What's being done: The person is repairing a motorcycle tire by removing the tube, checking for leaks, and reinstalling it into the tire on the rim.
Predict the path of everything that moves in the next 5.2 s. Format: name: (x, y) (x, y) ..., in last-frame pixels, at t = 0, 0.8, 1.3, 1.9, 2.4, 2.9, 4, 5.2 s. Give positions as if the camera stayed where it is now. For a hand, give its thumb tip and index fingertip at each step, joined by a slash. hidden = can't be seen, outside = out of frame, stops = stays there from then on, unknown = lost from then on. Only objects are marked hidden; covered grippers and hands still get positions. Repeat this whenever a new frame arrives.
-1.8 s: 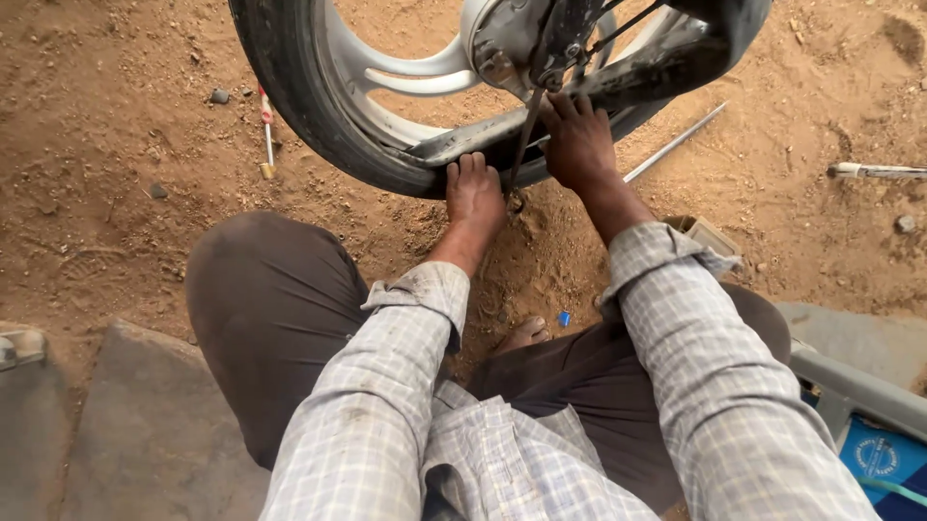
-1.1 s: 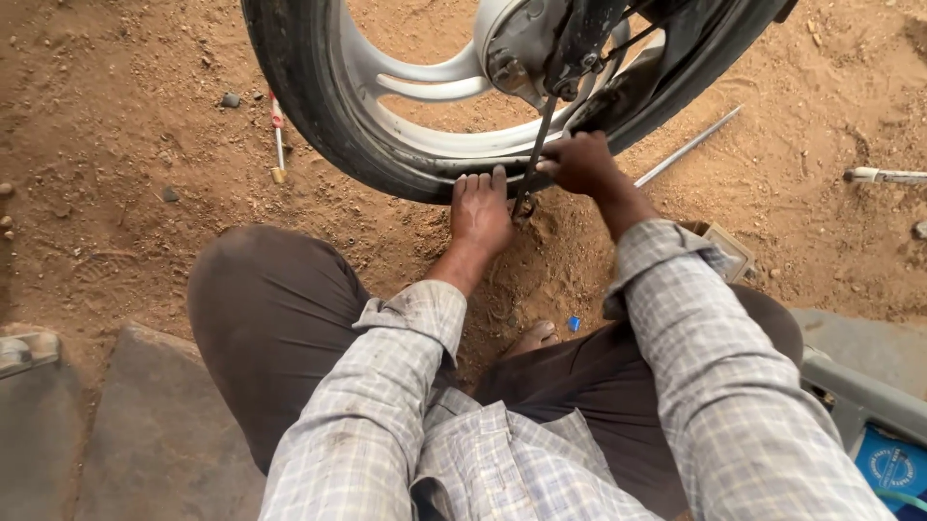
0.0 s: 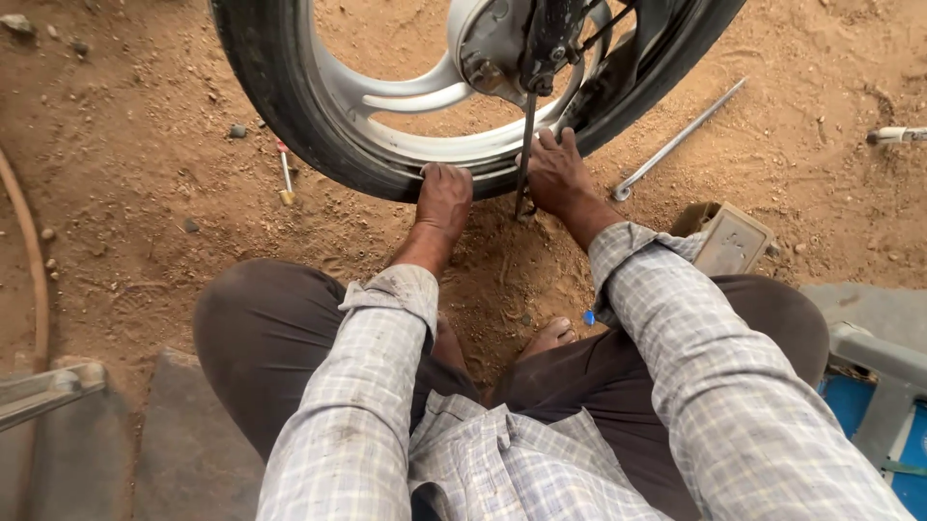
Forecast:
motorcycle wheel with black tire: (463, 61) (480, 36) (475, 38) (475, 48) (481, 46) (472, 50) (464, 49) (460, 57)
black rubber inner tube: (601, 90) (589, 73) (510, 112) (422, 143) (433, 144) (446, 155) (416, 149) (404, 140)
left hand: (447, 182)/(444, 175) (399, 131)/(388, 88) (492, 192)/(505, 165) (482, 175)/(501, 165) (491, 181)/(480, 163) (487, 215)/(486, 186) (487, 209)/(488, 157) (493, 205)/(485, 190)
right hand: (539, 166)/(536, 165) (627, 80)/(636, 63) (624, 82)/(625, 85) (439, 186)/(439, 138) (416, 156)/(415, 142) (567, 153)/(559, 155) (546, 131)/(551, 122) (592, 138)/(606, 108)

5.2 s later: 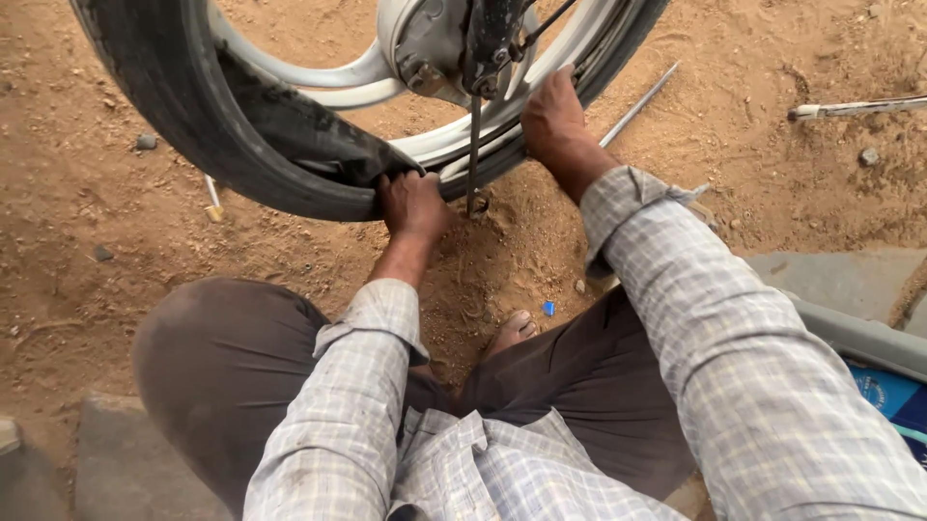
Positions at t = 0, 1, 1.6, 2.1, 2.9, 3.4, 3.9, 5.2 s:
motorcycle wheel with black tire: (398, 55) (409, 48) (414, 36) (396, 8) (411, 38) (399, 41) stops
black rubber inner tube: (348, 148) (369, 148) (441, 145) (450, 150) (450, 159) (444, 152) (404, 157) (352, 170)
left hand: (449, 208)/(439, 194) (460, 200)/(461, 141) (434, 160)/(413, 125) (447, 178)/(431, 154) (421, 161)/(421, 158) (401, 155)/(402, 149) (410, 195)/(421, 147) (419, 191)/(412, 183)
right hand: (542, 132)/(553, 100) (519, 148)/(527, 146) (539, 124)/(542, 130) (473, 158)/(477, 142) (474, 161)/(489, 154) (515, 131)/(525, 130) (506, 160)/(486, 147) (475, 174)/(493, 159)

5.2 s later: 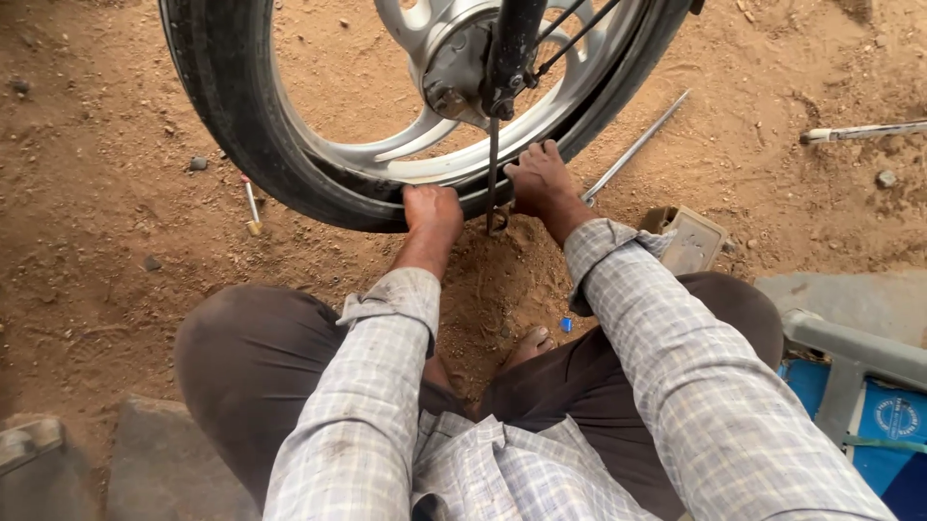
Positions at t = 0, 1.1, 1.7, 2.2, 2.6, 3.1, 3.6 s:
left hand: (449, 209)/(443, 202) (466, 211)/(466, 209) (472, 186)/(469, 208) (483, 199)/(482, 182) (414, 211)/(422, 187) (425, 208)/(419, 201) (432, 183)/(421, 171)
right hand: (502, 193)/(520, 180) (539, 184)/(541, 144) (536, 179)/(539, 169) (536, 168)/(532, 167) (515, 188)/(492, 166) (511, 198)/(496, 179) (530, 146)/(530, 146)

